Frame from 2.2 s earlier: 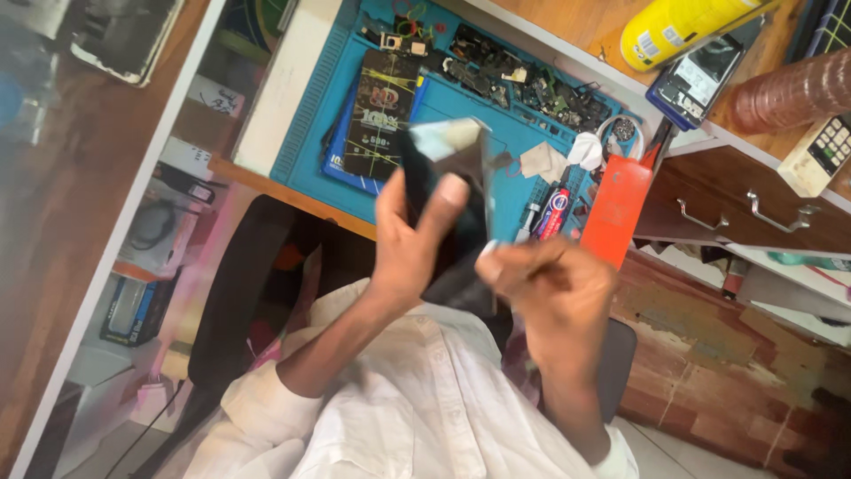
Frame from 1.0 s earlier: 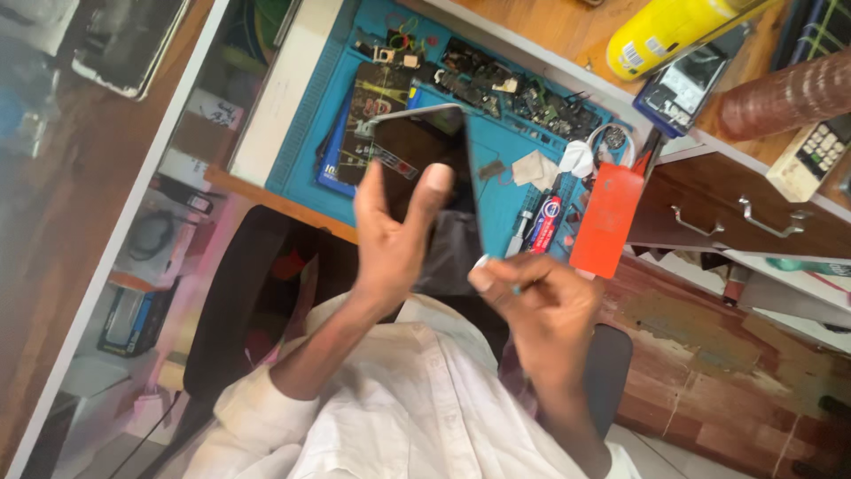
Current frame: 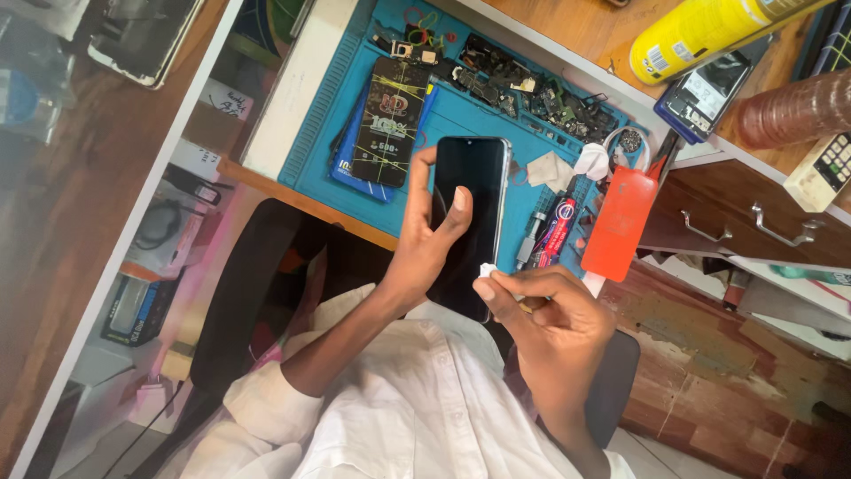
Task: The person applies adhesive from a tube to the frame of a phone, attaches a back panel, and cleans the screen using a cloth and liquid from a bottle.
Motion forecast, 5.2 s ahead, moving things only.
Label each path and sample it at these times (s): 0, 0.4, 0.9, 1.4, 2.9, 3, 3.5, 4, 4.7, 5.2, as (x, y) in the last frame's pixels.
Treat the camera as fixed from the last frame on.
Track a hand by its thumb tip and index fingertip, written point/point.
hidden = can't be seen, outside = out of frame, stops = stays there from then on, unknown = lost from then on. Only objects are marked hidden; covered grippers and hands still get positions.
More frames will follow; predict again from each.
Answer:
black smartphone: (468, 224) (490, 240) (487, 258) (468, 272) (432, 212) (439, 216) (466, 240) (453, 223) (461, 240) (423, 203)
small white cleaning wad: (487, 270) (539, 209) (514, 198) (489, 191) (421, 274) (421, 281) (476, 185) (487, 261) (464, 223) (456, 268)
left hand: (469, 188)/(459, 153) (497, 231)/(473, 174) (486, 233)/(514, 199) (447, 202)/(523, 217) (400, 158)/(431, 126) (398, 158)/(427, 116) (449, 179)/(474, 123) (474, 187)/(439, 156) (473, 174)/(467, 167) (376, 123)/(436, 150)
right hand: (488, 292)/(499, 282) (530, 222)/(551, 218) (517, 201)/(529, 197) (501, 193)/(503, 183) (426, 286)/(431, 276) (425, 296)/(431, 282) (475, 215)/(485, 199) (491, 276)/(497, 258) (471, 250)/(475, 234) (461, 273)/(467, 263)

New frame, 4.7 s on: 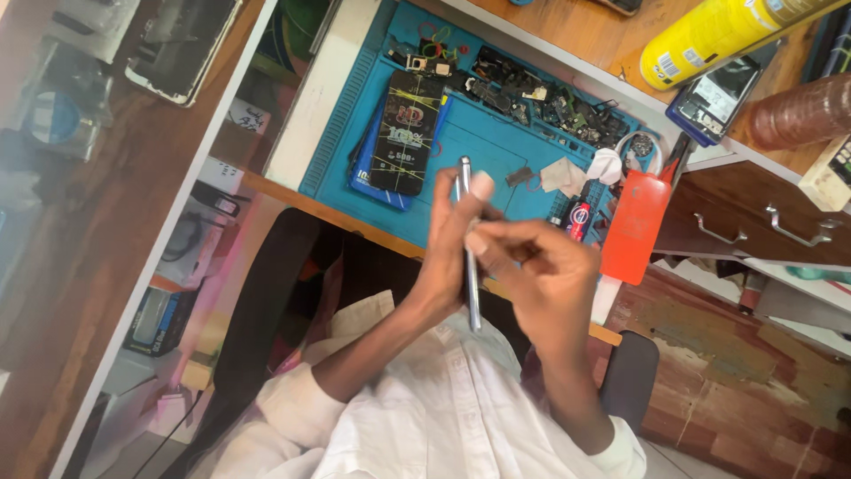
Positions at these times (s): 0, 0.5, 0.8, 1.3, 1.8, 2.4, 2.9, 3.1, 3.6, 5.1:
black smartphone: (471, 243) (433, 208) (412, 212) (419, 207) (417, 204) (455, 227) (473, 261) (478, 267) (475, 272) (458, 198)
small white cleaning wad: (473, 226) (467, 270) (471, 264) (501, 263) (464, 284) (447, 256) (511, 254) (530, 230) (480, 237) (511, 246)
left hand: (481, 179)/(475, 172) (386, 132)/(444, 157) (352, 150)/(419, 158) (349, 137)/(432, 140) (341, 154)/(428, 138) (387, 166)/(492, 168) (471, 219)/(490, 151) (486, 249)/(507, 178) (514, 277)/(535, 204) (437, 167)/(433, 114)
right hand: (481, 253)/(485, 238) (471, 276)/(477, 266) (483, 257)/(483, 258) (502, 260)/(514, 263) (470, 286)/(474, 284) (452, 264)/(458, 255) (513, 269)/(530, 251) (529, 244)/(550, 232) (509, 248)/(504, 234) (505, 263)/(516, 237)

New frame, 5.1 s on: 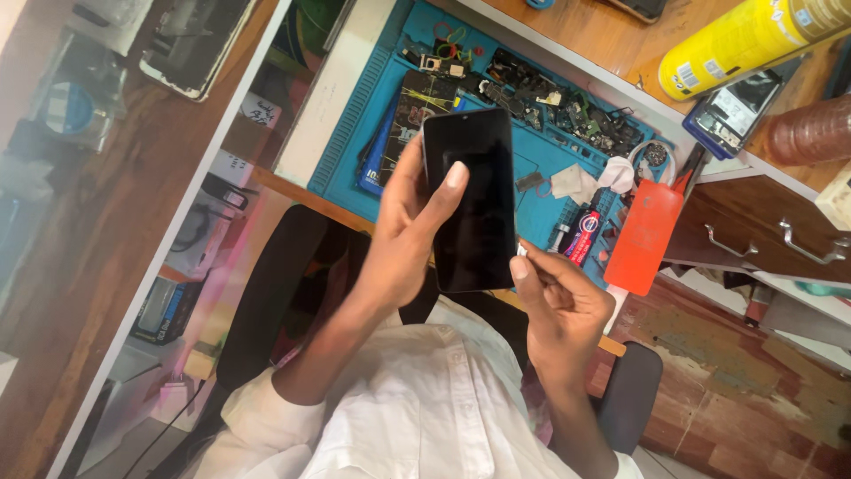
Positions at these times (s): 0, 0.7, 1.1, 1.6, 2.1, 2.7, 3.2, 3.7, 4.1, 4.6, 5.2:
black smartphone: (471, 201) (483, 208) (492, 232) (492, 248) (478, 255) (467, 235) (456, 206) (468, 199) (459, 200) (403, 191) (436, 234)
small white cleaning wad: (521, 250) (520, 203) (533, 181) (525, 194) (497, 185) (470, 239) (473, 249) (496, 228) (491, 259) (546, 201) (553, 190)
left hand: (451, 168)/(448, 115) (431, 168)/(509, 156) (451, 183)/(504, 147) (465, 183)/(522, 165) (465, 197)/(515, 199) (437, 180)/(500, 158) (411, 151)/(476, 136) (422, 143)/(485, 124) (412, 148)/(475, 138) (343, 155)/(396, 124) (479, 217)/(470, 179)
right hand: (515, 267)/(527, 241) (538, 225)/(526, 207) (540, 197)/(539, 180) (524, 220)/(523, 206) (501, 200)/(498, 191) (479, 256)/(472, 239) (477, 263)/(471, 253) (507, 230)/(499, 225) (508, 260)/(494, 252) (555, 205)/(551, 197) (509, 223)/(512, 218)

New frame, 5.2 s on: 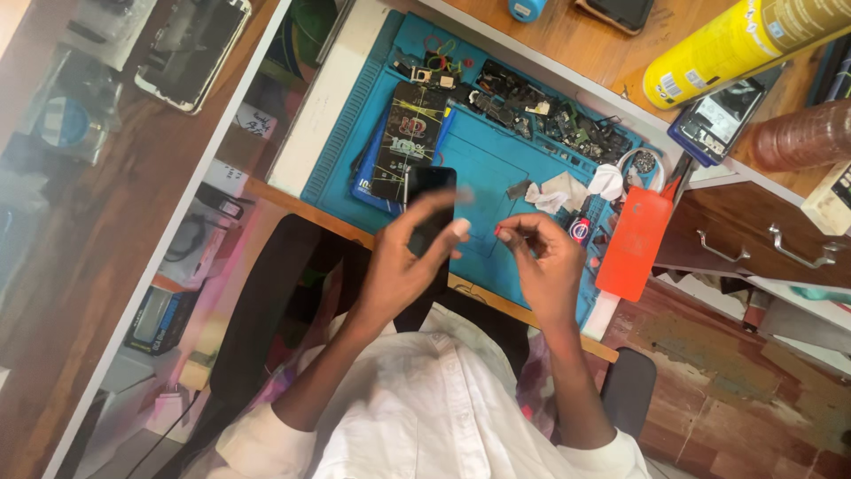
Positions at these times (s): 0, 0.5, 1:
black smartphone: (428, 242) (453, 229) (461, 232)
pink rubber band: (499, 230) (498, 239) (518, 266)
left hand: (469, 225)/(460, 188) (493, 239)/(488, 235) (485, 253)/(484, 224)
right hand: (500, 229)/(504, 225) (501, 235)/(501, 237) (643, 308)/(618, 240)

